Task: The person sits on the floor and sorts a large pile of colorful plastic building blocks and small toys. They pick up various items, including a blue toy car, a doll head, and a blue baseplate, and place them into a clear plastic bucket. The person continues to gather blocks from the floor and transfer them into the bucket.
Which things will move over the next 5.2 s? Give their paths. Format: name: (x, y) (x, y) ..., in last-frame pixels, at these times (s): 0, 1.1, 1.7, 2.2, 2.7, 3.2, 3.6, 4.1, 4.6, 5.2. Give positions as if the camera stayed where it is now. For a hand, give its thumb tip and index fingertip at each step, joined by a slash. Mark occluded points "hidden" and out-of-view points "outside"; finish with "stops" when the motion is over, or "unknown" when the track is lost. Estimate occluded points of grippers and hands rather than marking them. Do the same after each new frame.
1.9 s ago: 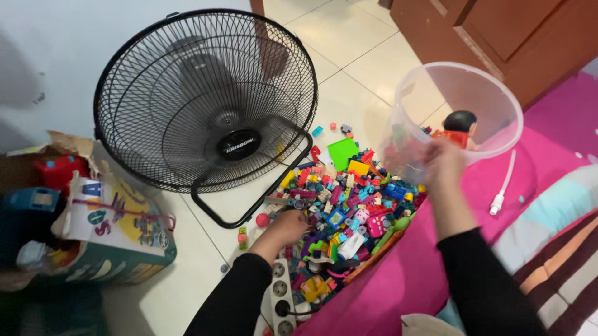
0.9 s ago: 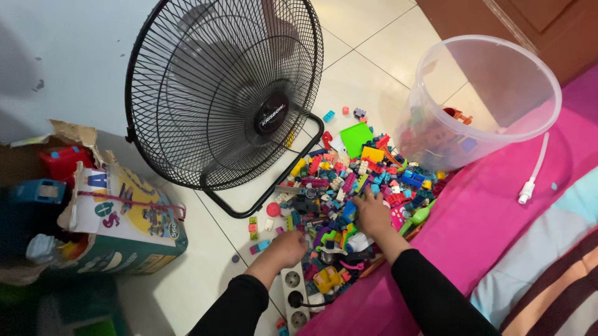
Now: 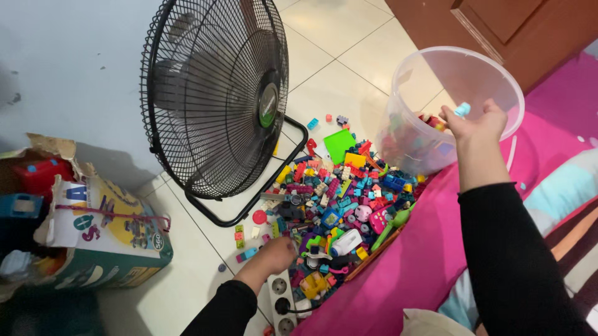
white and blue toy car: (347, 243) (343, 230) (425, 135) (412, 135) (399, 135) stops
long pink toy with pale pink ball: (377, 220) (377, 220) (377, 220) (377, 220) (377, 215) (378, 209) (395, 190) (433, 116) (427, 118) hidden
left hand: (294, 247)/(291, 248) (295, 253)/(293, 253) (293, 254)/(290, 252) (293, 253)/(290, 252) (294, 256)/(291, 255) (297, 259)/(292, 256) (298, 261)/(292, 256) (299, 262)/(290, 258) (299, 262)/(289, 259) (295, 266)/(288, 263)
right hand: (487, 101)/(470, 110) (336, 230)/(328, 225) (440, 126)/(433, 122) (455, 119)/(446, 121) (360, 221)/(346, 197) (366, 202)/(359, 195) (410, 179)/(414, 163) (462, 130)/(461, 122) (469, 101)/(469, 98) (320, 221)/(316, 178)

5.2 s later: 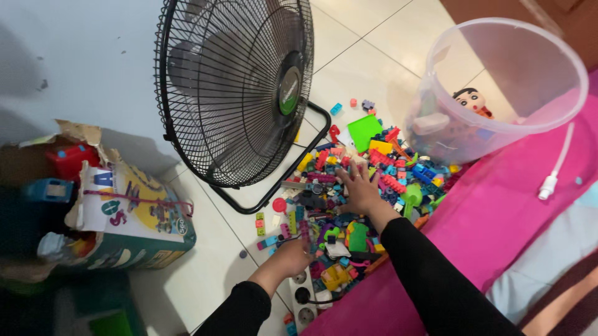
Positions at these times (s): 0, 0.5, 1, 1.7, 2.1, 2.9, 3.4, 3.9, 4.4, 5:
magenta block strip: (324, 178) (324, 178) (334, 180) (348, 182) (477, 86) hidden hidden hidden hidden hidden
dark blue baseplate: hidden (361, 187) (361, 187) (361, 187) (361, 187) (361, 187) (339, 183) (367, 179) hidden outside
left hand: (314, 258)/(306, 254) (316, 254)/(308, 251) (316, 252)/(311, 247) (317, 252)/(314, 249) (316, 255)/(312, 252) (316, 258)/(306, 261) (309, 256)/(304, 254) (314, 252)/(309, 251) (323, 249)/(319, 243) (282, 209)/(281, 199)
right hand: (340, 214)/(337, 169) (347, 208)/(338, 181) (348, 231)/(341, 197) (354, 195)/(355, 180) (484, 108)/(483, 93) (376, 188)/(371, 179) (383, 194)/(388, 168) (413, 171)/(418, 157) (430, 182)/(429, 167) (386, 193)/(399, 146)

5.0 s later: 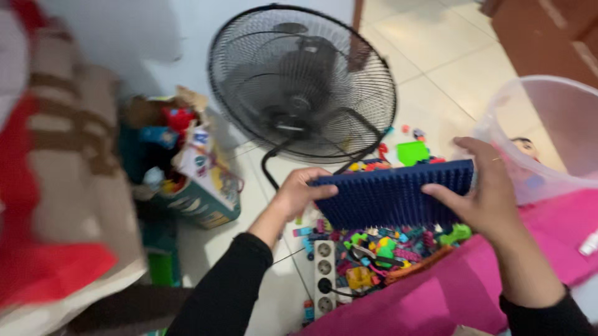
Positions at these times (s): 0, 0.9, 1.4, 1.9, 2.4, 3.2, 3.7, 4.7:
dark blue baseplate: (392, 195) (204, 168) (250, 132) (215, 133) (119, 190) (75, 285) (199, 237) (211, 220)
torn cardboard toy box: (185, 163) (186, 160) (188, 204) (190, 232) (180, 269) stops
teal baseplate: hidden hidden (162, 199) (187, 197) (215, 215) hidden hidden hidden
left hand: (334, 191)/(334, 184) (205, 181)/(200, 176) (254, 231)/(251, 230) (207, 218)/(189, 213) (197, 200)/(200, 188) (193, 171)/(192, 158) (200, 173)/(197, 161) (191, 187)/(191, 177)
right hand: (430, 190)/(450, 153) (306, 146)/(314, 115) (333, 118)/(346, 82) (299, 111)/(317, 73) (196, 157)/(212, 103) (157, 233)/(197, 161) (173, 162)/(161, 125) (216, 169)/(222, 164)

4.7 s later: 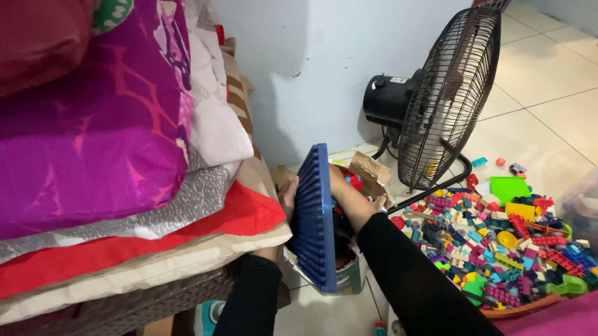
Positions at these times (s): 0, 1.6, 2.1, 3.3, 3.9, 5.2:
dark blue baseplate: (315, 217) (277, 198) (256, 139) (256, 139) (256, 139) hidden
torn cardboard toy box: (338, 233) (329, 232) (299, 168) (270, 169) stops
dark gray toy figure: hidden hidden hidden (426, 233) (551, 183) outside
green and purple toy vehicle: (470, 287) (470, 287) (470, 287) (470, 287) (470, 287) (482, 273)
left hand: (286, 186)/(284, 178) (260, 199)/(263, 199) (262, 191)/(264, 195) (405, 283)/(392, 265) (423, 275)/(417, 268) (436, 298)/(434, 277)
right hand: (308, 173)/(312, 169) (361, 210)/(380, 205) (308, 186)/(324, 168) (427, 243)/(433, 214) (586, 185)/(557, 177) (482, 265)/(486, 264)

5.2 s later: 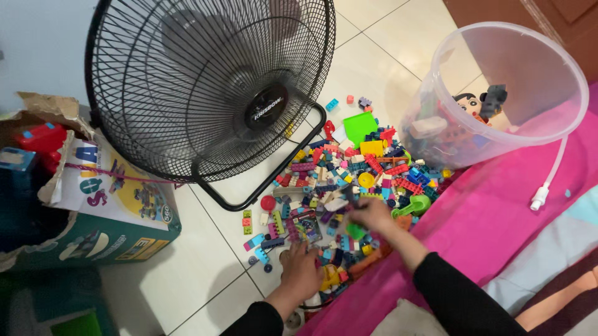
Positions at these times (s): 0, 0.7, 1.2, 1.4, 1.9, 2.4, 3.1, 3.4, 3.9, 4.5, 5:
green and purple toy vehicle: (355, 222) (505, 77) (478, 117) (478, 117) (478, 117) (478, 117) (478, 117) (478, 117) (478, 117) hidden hidden
green plastic scoop: (414, 206) (414, 206) (414, 206) (414, 206) (401, 210) (429, 143) (461, 98) (447, 96) stops
curved orange toy track: (369, 260) (369, 260) (369, 260) (369, 260) (369, 260) (369, 260) (369, 260) (369, 260) (373, 235) (473, 66) (465, 101)
left hand: (320, 271)/(315, 248) (345, 214)/(341, 204) (349, 256)/(347, 256) (385, 268)/(370, 255) (390, 271)/(376, 261) (388, 266)/(374, 252) (383, 266)/(366, 249) (382, 266)/(364, 247) (382, 268)/(359, 244) (381, 267)/(352, 241) (279, 209)/(258, 207)
right hand: (353, 216)/(356, 213) (545, 70)/(524, 66) (415, 167)/(416, 164) (393, 195)/(416, 168) (393, 213)/(395, 190) (440, 137)/(439, 130) (461, 128)/(462, 125) (363, 211)/(373, 175) (374, 204)/(374, 187) (485, 80)/(503, 71) (450, 144)/(458, 138)

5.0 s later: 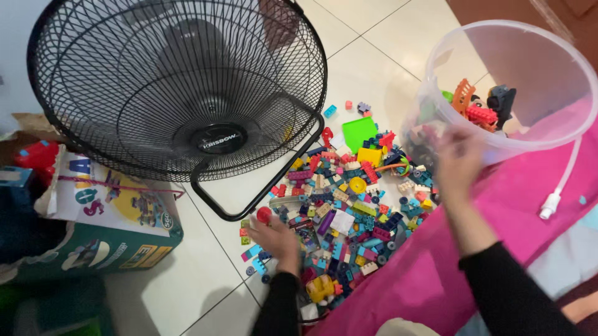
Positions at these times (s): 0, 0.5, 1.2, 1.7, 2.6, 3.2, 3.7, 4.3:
small yellow toy piece: (288, 133) (288, 133) (280, 133) (468, 83) hidden hidden hidden hidden
yellow and red block piece: (370, 157) (370, 157) (370, 157) (370, 157) (370, 157) (370, 157) (372, 168) (488, 97)
left hand: (273, 216)/(253, 215) (270, 188)/(263, 181) (284, 136)/(283, 128) (477, 97)/(475, 84) (293, 171)/(286, 164) (294, 199)/(288, 190) (321, 247)/(307, 234) (335, 229)/(331, 220)
right hand: (443, 144)/(451, 138) (358, 213)/(359, 207) (353, 212)/(355, 208) (350, 213)/(354, 211) (352, 211)/(355, 210) (359, 197)/(367, 190) (357, 198)/(362, 176) (470, 99)/(480, 93)

